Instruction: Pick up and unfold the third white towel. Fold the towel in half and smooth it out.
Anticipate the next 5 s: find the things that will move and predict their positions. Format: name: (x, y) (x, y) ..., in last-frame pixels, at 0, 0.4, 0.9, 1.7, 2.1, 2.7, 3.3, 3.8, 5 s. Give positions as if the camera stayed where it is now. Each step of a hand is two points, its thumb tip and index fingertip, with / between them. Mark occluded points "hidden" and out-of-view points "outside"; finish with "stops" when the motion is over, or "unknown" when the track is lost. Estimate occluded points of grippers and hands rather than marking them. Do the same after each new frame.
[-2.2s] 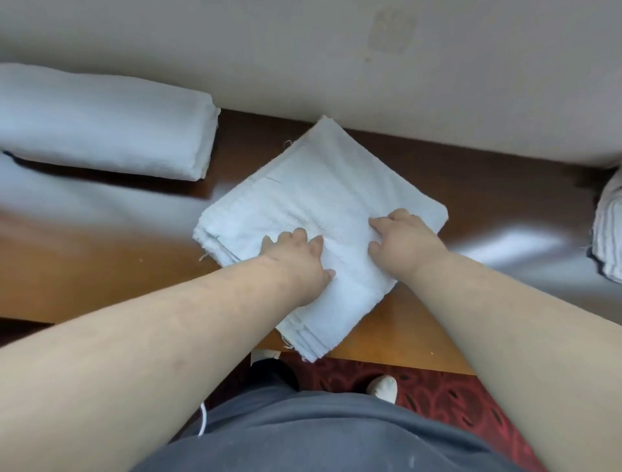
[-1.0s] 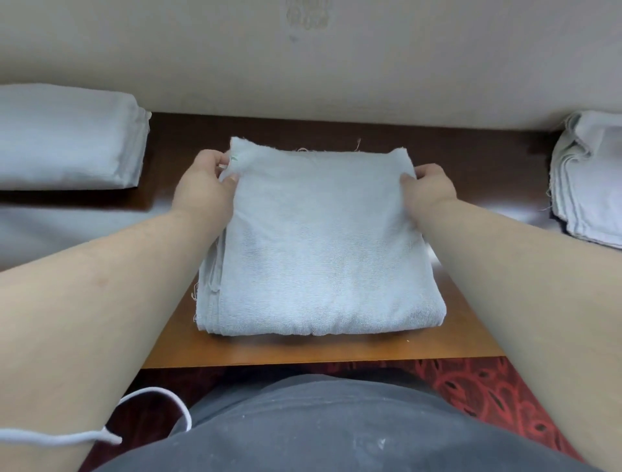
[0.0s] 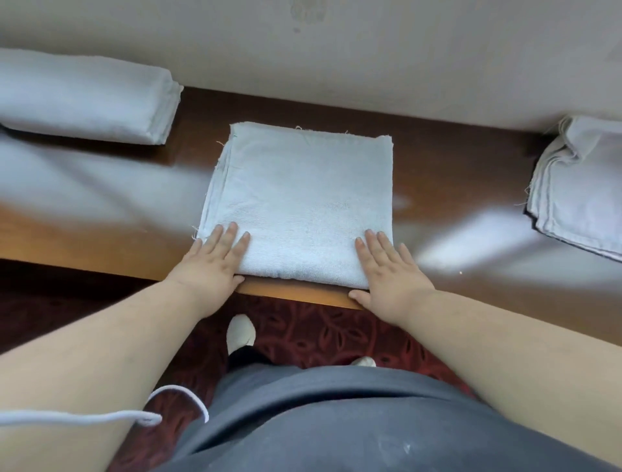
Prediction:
white terry towel: (301, 202) (301, 202) (299, 223) (315, 185) (317, 180) (314, 176) (320, 178) (317, 177) (322, 190)
left hand: (243, 270)/(244, 228) (212, 252)/(240, 224) (206, 251)/(215, 244) (244, 163)/(228, 152) (243, 140)/(221, 124) (225, 114)/(218, 122) (240, 141)/(222, 134) (225, 172)/(215, 179) (258, 144)/(253, 167)
right hand: (350, 286)/(361, 235) (357, 283)/(369, 241) (378, 300)/(377, 269) (399, 145)/(402, 146) (399, 150)/(407, 159) (347, 161)/(366, 143) (386, 155)/(416, 144) (394, 186)/(394, 187) (396, 144)/(393, 166)

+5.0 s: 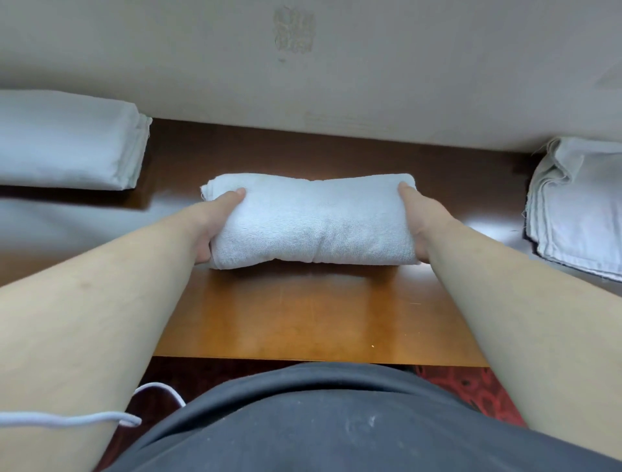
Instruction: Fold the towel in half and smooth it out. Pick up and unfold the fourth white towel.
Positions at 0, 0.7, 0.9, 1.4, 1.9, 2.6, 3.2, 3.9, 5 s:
white terry towel: (314, 220) (176, 163) (132, 119) (38, 38) (92, 97) (122, 159) (134, 170) (134, 170) hidden
left hand: (248, 188)/(241, 210) outside outside outside outside outside outside outside unknown
right hand: (398, 181)/(393, 200) (252, 118)/(246, 142) (193, 56)/(184, 82) outside (52, 25)/(51, 27) (90, 88)/(125, 87) outside/(39, 76) (54, 48)/(139, 36) unknown

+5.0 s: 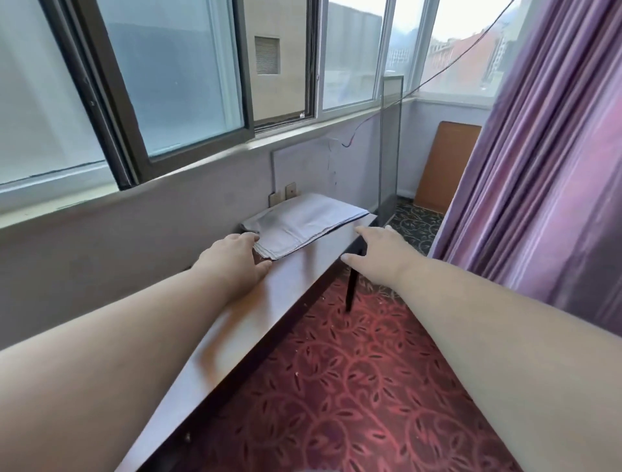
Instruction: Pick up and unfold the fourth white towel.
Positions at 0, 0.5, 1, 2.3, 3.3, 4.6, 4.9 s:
white terry towel: (305, 222) (305, 222) (305, 222) (305, 222) (307, 224) (279, 191) (271, 207)
left hand: (270, 260)/(255, 233) (303, 234)/(291, 218) (308, 206)/(297, 195) (285, 201)/(273, 197) (280, 211)/(274, 207) (244, 188)/(246, 185) (229, 205)/(232, 202)
right hand: (342, 253)/(358, 225) (360, 234)/(372, 217) (357, 203)/(365, 192) (313, 191)/(311, 185) (307, 197)/(305, 198) (280, 170)/(286, 166) (269, 180)/(273, 174)

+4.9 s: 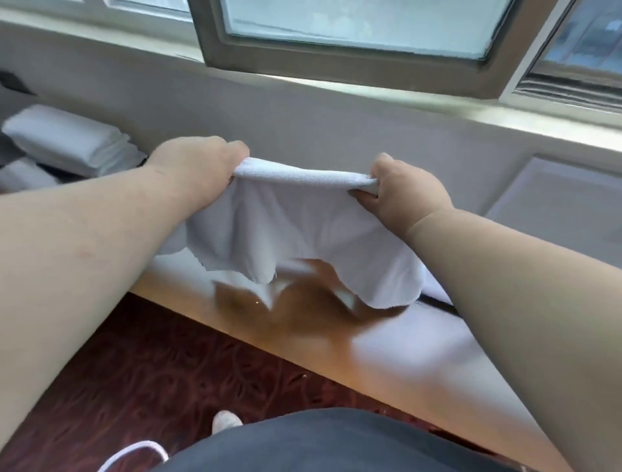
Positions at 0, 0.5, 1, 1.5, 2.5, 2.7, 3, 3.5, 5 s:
white terry towel: (301, 226) (173, 237) (149, 236) (174, 239) (198, 253) (202, 255) (208, 241) (206, 222) (185, 232)
left hand: (219, 164)/(227, 165) (59, 171)/(71, 172) (46, 166)/(55, 167) (109, 173)/(133, 170) (246, 226)/(247, 218) (252, 225)/(252, 218) (274, 200)/(276, 200) (214, 281)/(227, 269) (163, 241)/(184, 234)
right hand: (351, 187)/(383, 184) (205, 188)/(231, 188) (162, 191)/(178, 185) (212, 205)/(211, 198) (195, 294)/(229, 274) (205, 294)/(229, 273) (225, 294)/(231, 277) (263, 299)/(289, 310) (219, 247)/(236, 239)

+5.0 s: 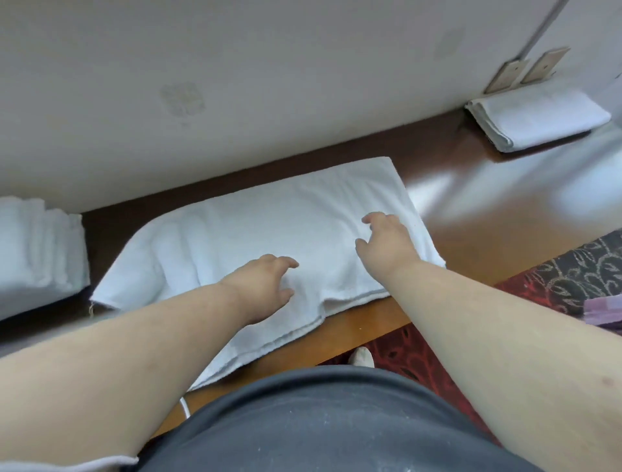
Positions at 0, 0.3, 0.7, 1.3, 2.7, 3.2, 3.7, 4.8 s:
white terry towel: (277, 248) (277, 248) (252, 286) (242, 282) (297, 255) (297, 255) (257, 289) (298, 233)
left hand: (291, 286)/(296, 261) (181, 308)/(157, 275) (154, 330)/(119, 323) (141, 344)/(123, 352) (285, 306)/(281, 265) (230, 324)/(213, 289) (177, 332)/(163, 341) (205, 308)/(208, 277)
right hand: (364, 238)/(365, 217) (227, 261)/(222, 238) (128, 262)/(113, 250) (108, 220)/(109, 216) (370, 255)/(380, 224) (314, 236)/(330, 219) (157, 232)/(140, 209) (325, 242)/(330, 214)

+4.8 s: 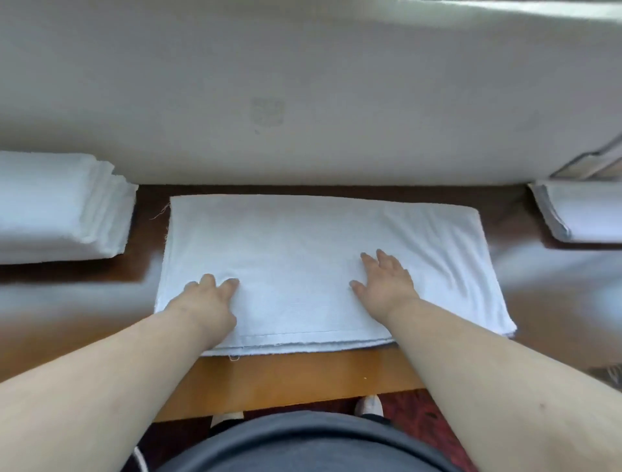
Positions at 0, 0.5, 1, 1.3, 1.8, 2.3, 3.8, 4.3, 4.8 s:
white terry towel: (326, 272) (326, 272) (396, 274) (402, 278) (352, 250) (352, 250) (352, 250) (379, 234) (380, 273)
left hand: (221, 308)/(233, 278) (358, 280)/(362, 272) (457, 234)/(464, 223) (453, 211)/(448, 202) (440, 249)/(447, 225) (393, 283)/(385, 253) (376, 285)/(373, 264) (489, 282)/(476, 265) (472, 241)/(462, 235)
right hand: (354, 279)/(366, 252) (455, 348)/(461, 322) (508, 311)/(503, 316) (509, 325)/(511, 326) (474, 300)/(469, 265) (412, 262)/(416, 238) (506, 327)/(528, 327) (500, 313)/(508, 316) (477, 294)/(481, 279)

